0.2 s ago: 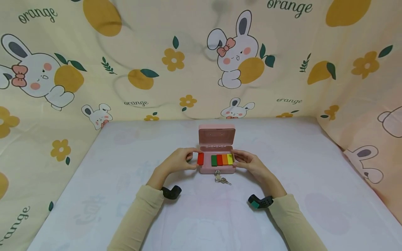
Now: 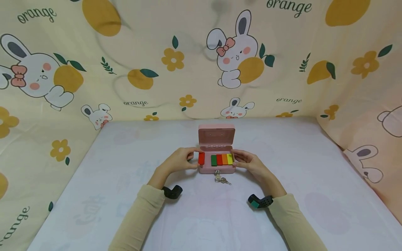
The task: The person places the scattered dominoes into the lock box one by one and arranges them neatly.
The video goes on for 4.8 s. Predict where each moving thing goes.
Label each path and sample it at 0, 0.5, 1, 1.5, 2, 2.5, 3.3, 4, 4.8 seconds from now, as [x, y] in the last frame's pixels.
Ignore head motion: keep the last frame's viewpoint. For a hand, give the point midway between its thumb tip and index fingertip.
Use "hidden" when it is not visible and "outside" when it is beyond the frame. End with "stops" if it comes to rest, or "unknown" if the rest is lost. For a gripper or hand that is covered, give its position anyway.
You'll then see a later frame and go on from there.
left hand: [205, 160] [207, 160] [209, 159] [210, 159] [211, 159] [211, 160] [212, 161] [213, 160] [210, 156]

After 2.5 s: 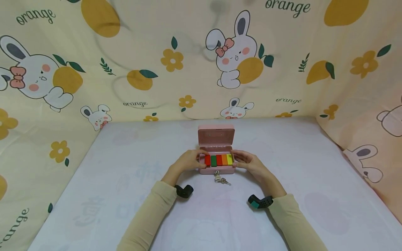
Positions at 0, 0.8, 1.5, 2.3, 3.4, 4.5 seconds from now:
left hand: [211, 161] [212, 161] [213, 160] [210, 156] [199, 153] [195, 154]

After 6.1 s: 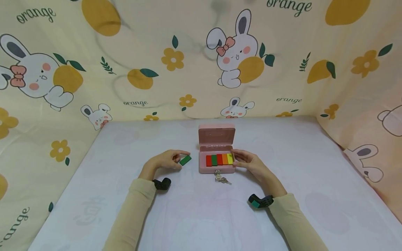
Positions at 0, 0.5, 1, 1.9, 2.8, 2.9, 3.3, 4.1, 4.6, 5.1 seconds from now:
green domino: [185, 160] [185, 160] [186, 160] [186, 159] [189, 158] [189, 157] [191, 156] [194, 155] [197, 155] [198, 155]
left hand: [189, 161] [189, 162] [190, 162] [191, 160] [193, 159] [194, 159] [196, 158] [199, 157] [201, 156] [203, 156]

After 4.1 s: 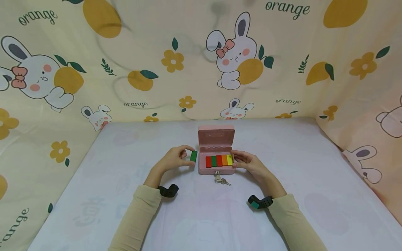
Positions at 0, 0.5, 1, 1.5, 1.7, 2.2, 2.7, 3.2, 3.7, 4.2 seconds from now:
green domino: [193, 156] [197, 156] [198, 156] [200, 157] [202, 157] [203, 157] stops
left hand: [199, 158] [201, 157] [203, 157] [205, 158] [206, 158] [208, 159] stops

